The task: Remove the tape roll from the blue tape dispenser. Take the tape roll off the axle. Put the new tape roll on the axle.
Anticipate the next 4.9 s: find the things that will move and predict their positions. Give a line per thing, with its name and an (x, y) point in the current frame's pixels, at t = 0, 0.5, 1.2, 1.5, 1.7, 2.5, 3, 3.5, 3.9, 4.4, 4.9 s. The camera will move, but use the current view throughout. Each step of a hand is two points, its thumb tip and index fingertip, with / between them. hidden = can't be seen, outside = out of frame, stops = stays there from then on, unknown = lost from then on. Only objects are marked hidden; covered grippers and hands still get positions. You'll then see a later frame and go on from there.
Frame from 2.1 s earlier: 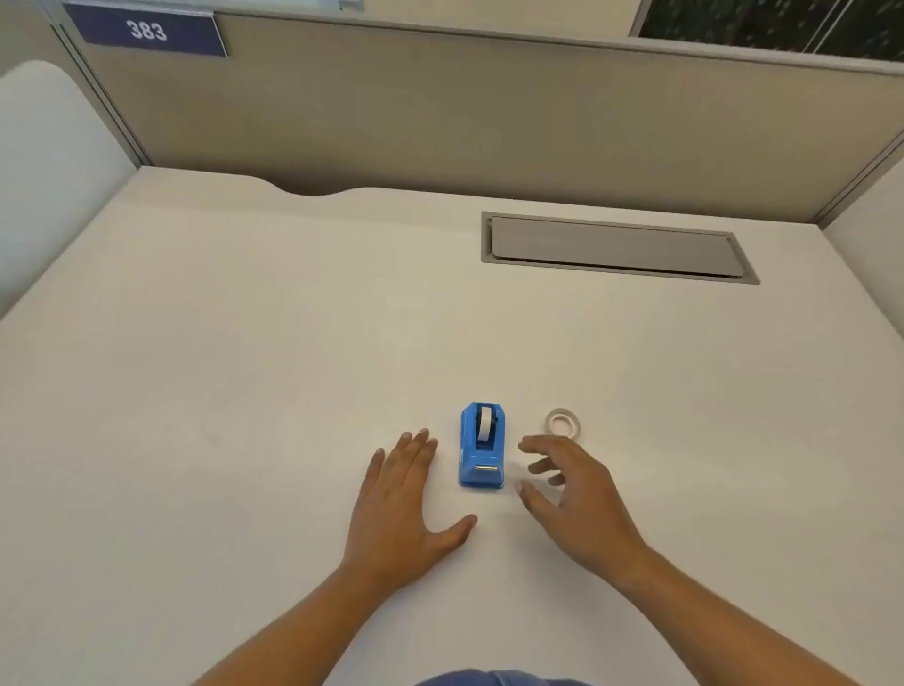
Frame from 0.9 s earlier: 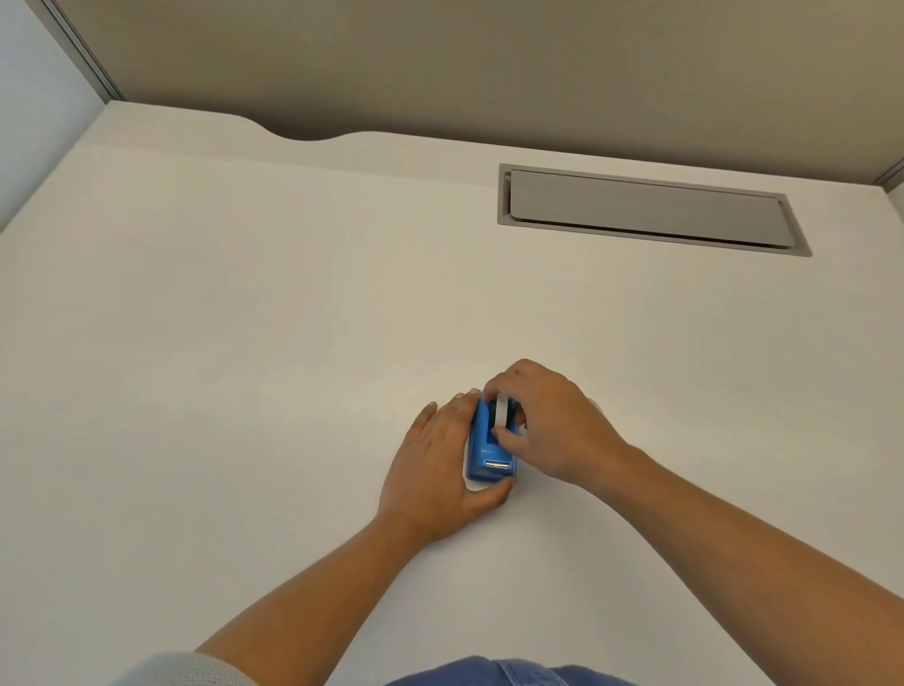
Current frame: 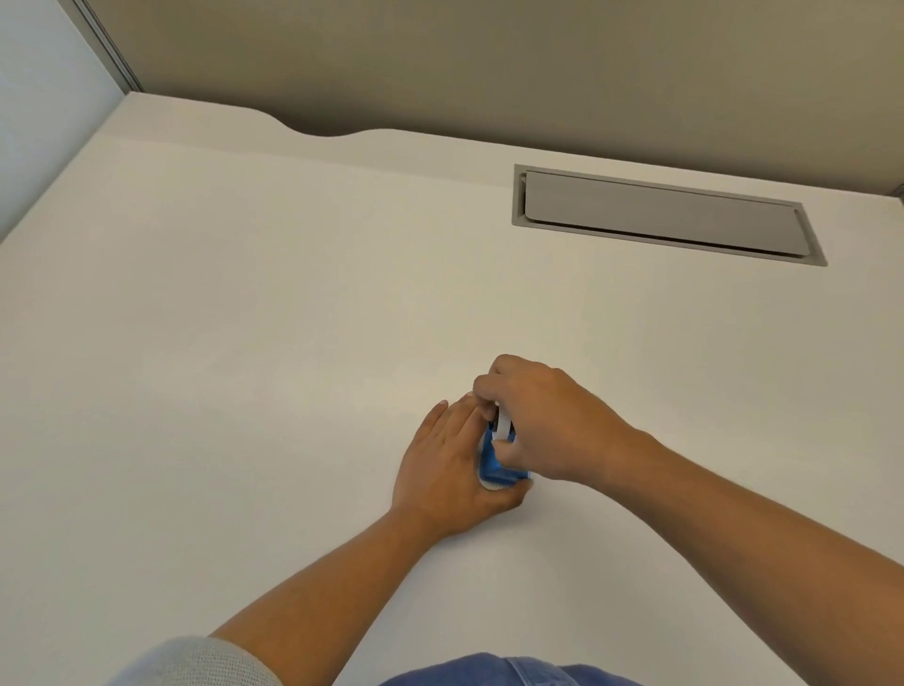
white tape roll: (503, 423) (539, 466) (554, 591) (582, 608) (591, 622) (604, 622) (610, 531) (604, 479) stops
black axle: (499, 423) (530, 464) (562, 587) (577, 603) (585, 617) (559, 601) (535, 543) (528, 518) (522, 505) (515, 481) (522, 483)
left hand: (530, 475)/(501, 412) (529, 495)/(503, 427) (558, 592)/(549, 544) (565, 597)/(567, 558) (569, 614)/(568, 567) (538, 596)/(555, 616) (507, 541)/(526, 563) (502, 520)/(520, 535) (496, 504)/(513, 517) (490, 478)/(507, 491) (500, 482)/(514, 495)
right hand: (502, 436)/(494, 423) (523, 486)/(525, 467) (541, 621)/(541, 526) (557, 634)/(572, 570) (575, 660)/(583, 575) (576, 643)/(592, 578) (599, 545)/(601, 498) (590, 492)/(616, 436) (592, 469)/(619, 431) (584, 437)/(580, 388) (582, 441)/(577, 419)

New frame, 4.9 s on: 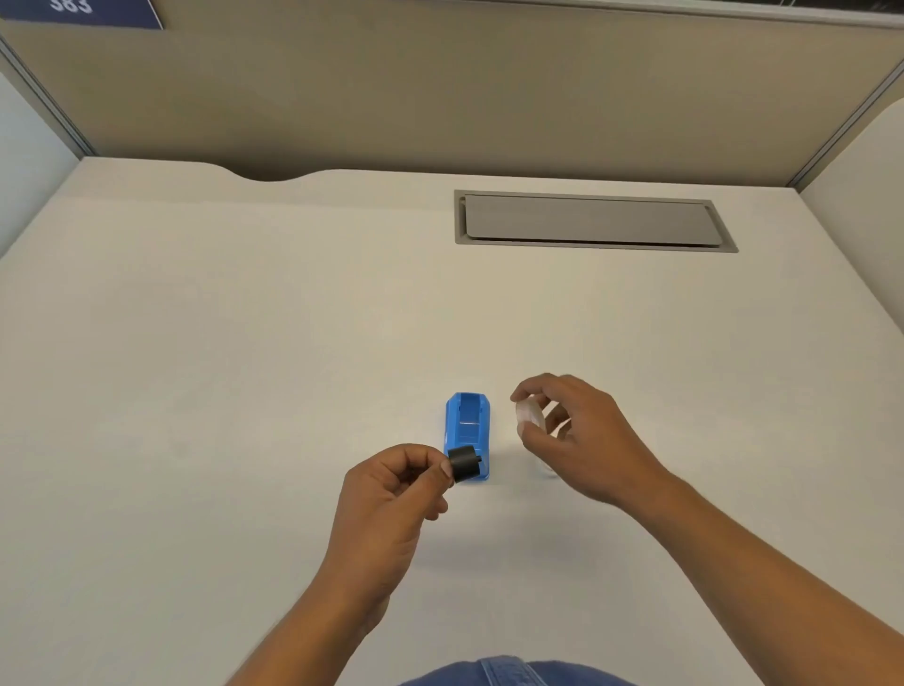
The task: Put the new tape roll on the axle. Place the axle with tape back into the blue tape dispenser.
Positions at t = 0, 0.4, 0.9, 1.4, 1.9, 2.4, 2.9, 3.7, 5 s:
clear tape roll: (531, 417) (520, 494) (526, 567) (517, 592) (492, 579) (471, 532) (485, 472) (473, 405) (466, 409)
black axle: (463, 463) (466, 494) (469, 539) (480, 558) (503, 561) (485, 520) (477, 470) (468, 407) (468, 415)
left hand: (445, 466)/(456, 474) (441, 497)/(460, 511) (446, 530)/(463, 556) (458, 549)/(471, 582) (480, 549)/(492, 561) (462, 517)/(472, 532) (463, 464)/(471, 475) (455, 405)/(461, 401) (481, 473)/(459, 392)
right hand: (521, 424)/(514, 404) (515, 513)/(504, 462) (522, 569)/(514, 526) (511, 588)/(505, 539) (484, 594)/(479, 532) (510, 523)/(498, 506) (497, 479)/(491, 475) (487, 415)/(481, 409) (480, 423)/(473, 401)

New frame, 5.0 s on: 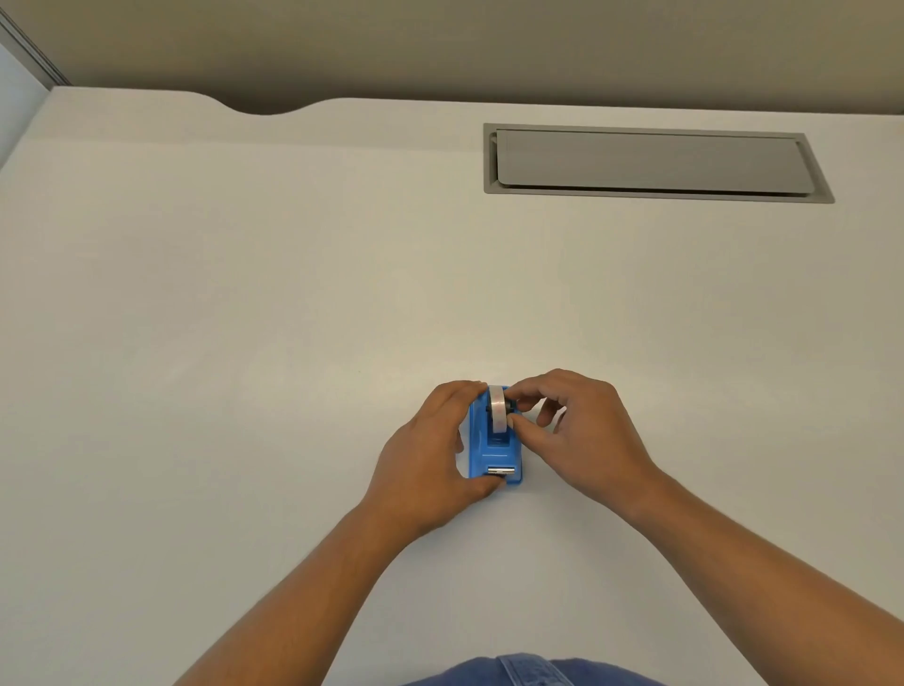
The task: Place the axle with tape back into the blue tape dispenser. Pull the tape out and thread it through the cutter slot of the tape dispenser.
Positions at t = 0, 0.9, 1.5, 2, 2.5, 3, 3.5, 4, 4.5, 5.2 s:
left hand: (513, 480)/(488, 384) (512, 480)/(486, 387) (512, 480)/(486, 387) (519, 475)/(488, 384) (484, 416)/(498, 394) (464, 406)/(485, 402) (459, 402)/(472, 409) (476, 393)/(477, 389) (463, 404)/(483, 400) (490, 401)/(491, 403)
right hand: (512, 421)/(505, 396) (513, 420)/(502, 407) (518, 425)/(502, 402) (512, 447)/(506, 406) (497, 435)/(495, 390) (494, 424)/(492, 394) (493, 424)/(493, 397) (489, 434)/(496, 380) (490, 426)/(492, 386) (498, 420)/(503, 401)

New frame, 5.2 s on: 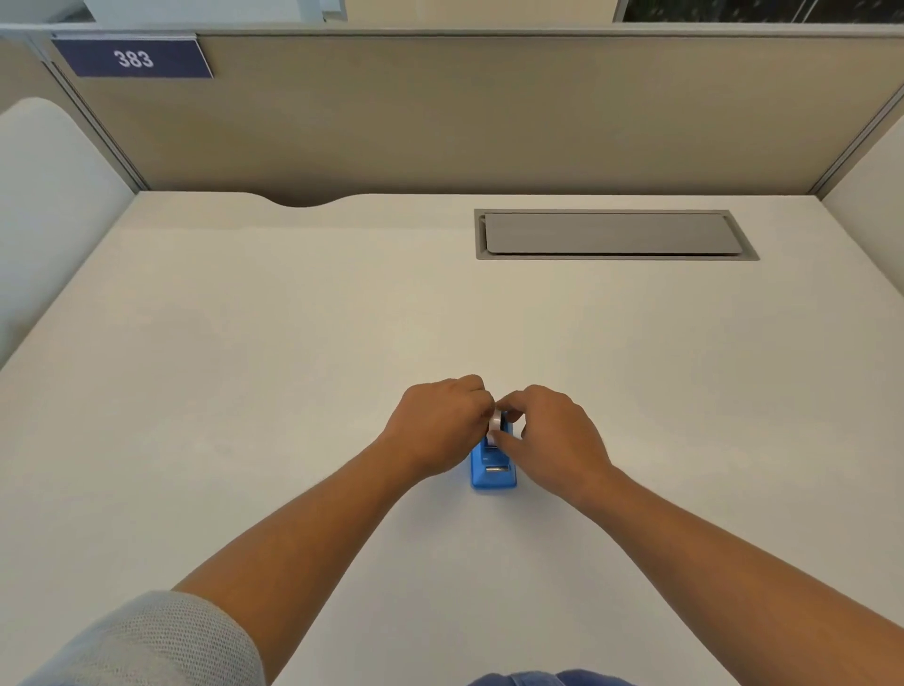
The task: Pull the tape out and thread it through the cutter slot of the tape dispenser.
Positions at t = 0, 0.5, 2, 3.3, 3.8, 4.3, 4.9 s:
left hand: (484, 408)/(486, 412) (489, 421)/(495, 412) (491, 416)/(489, 407) (492, 424)/(489, 404) (489, 422)/(485, 398) (482, 405)/(495, 398) (446, 418)/(461, 423)

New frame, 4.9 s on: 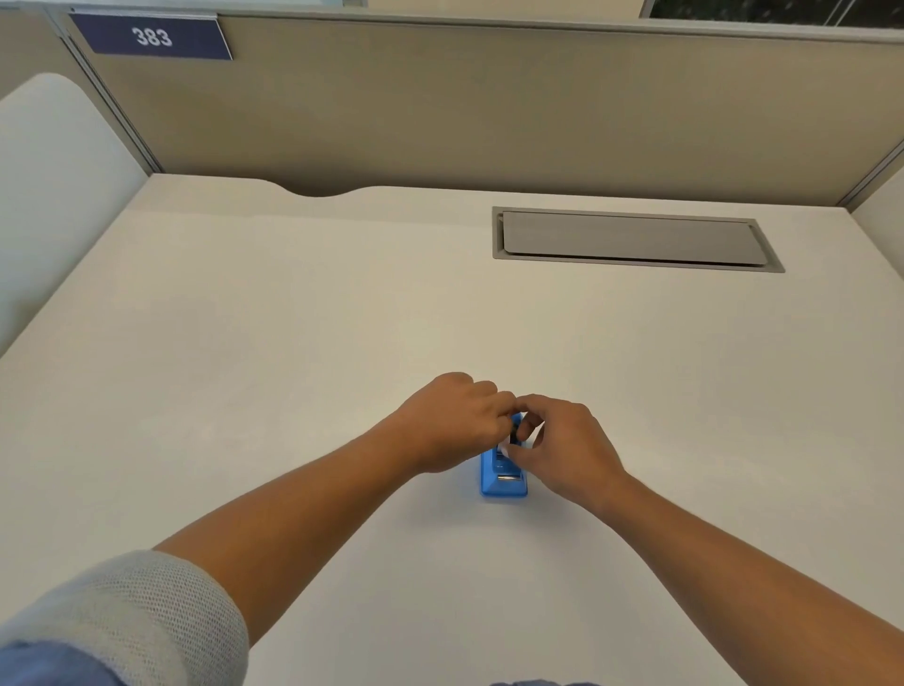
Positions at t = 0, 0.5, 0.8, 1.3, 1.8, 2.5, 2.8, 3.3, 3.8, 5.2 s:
left hand: (459, 423)/(475, 429) (477, 402)/(506, 411) (487, 403)/(503, 411) (496, 403)/(500, 409) (499, 408)/(501, 409) (501, 486)/(496, 398) (501, 483)/(495, 399) (505, 483)/(494, 400) (508, 481)/(496, 400) (512, 486)/(494, 400)
right hand: (499, 438)/(503, 418) (501, 439)/(505, 421) (500, 441)/(503, 417) (502, 445)/(504, 421) (511, 419)/(507, 418) (516, 464)/(512, 466) (526, 467)/(519, 472) (525, 487)/(521, 495) (524, 504)/(525, 511) (509, 486)/(520, 485)

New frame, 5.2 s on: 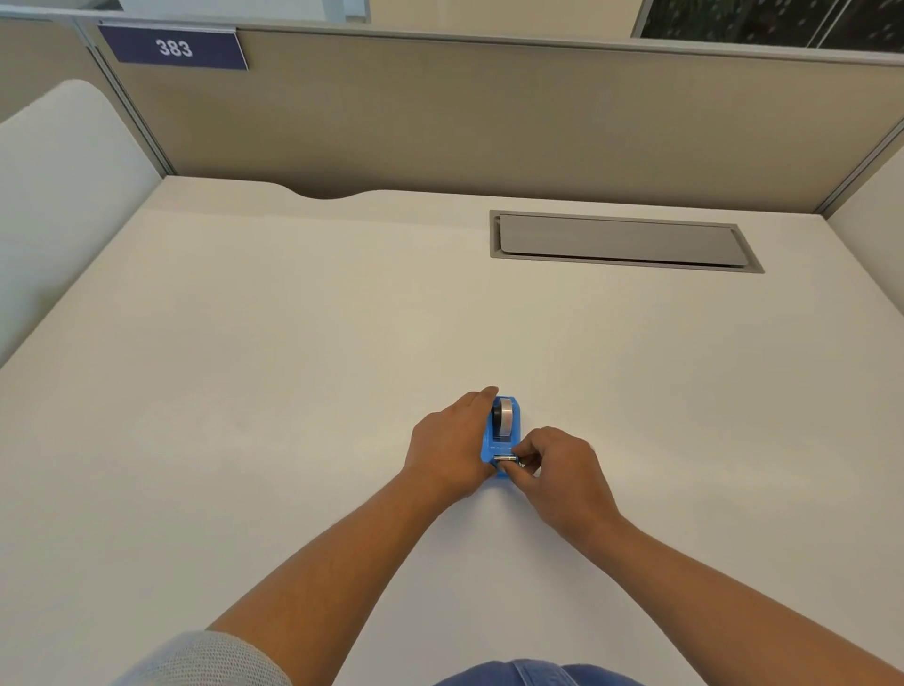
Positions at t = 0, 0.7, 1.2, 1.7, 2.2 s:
left hand: (507, 462)/(491, 383) (501, 464)/(486, 380) (465, 476)/(442, 434) stops
right hand: (504, 462)/(515, 461) (500, 471)/(514, 440) (516, 505)/(527, 467) (525, 507)/(545, 456) (528, 496)/(550, 440)

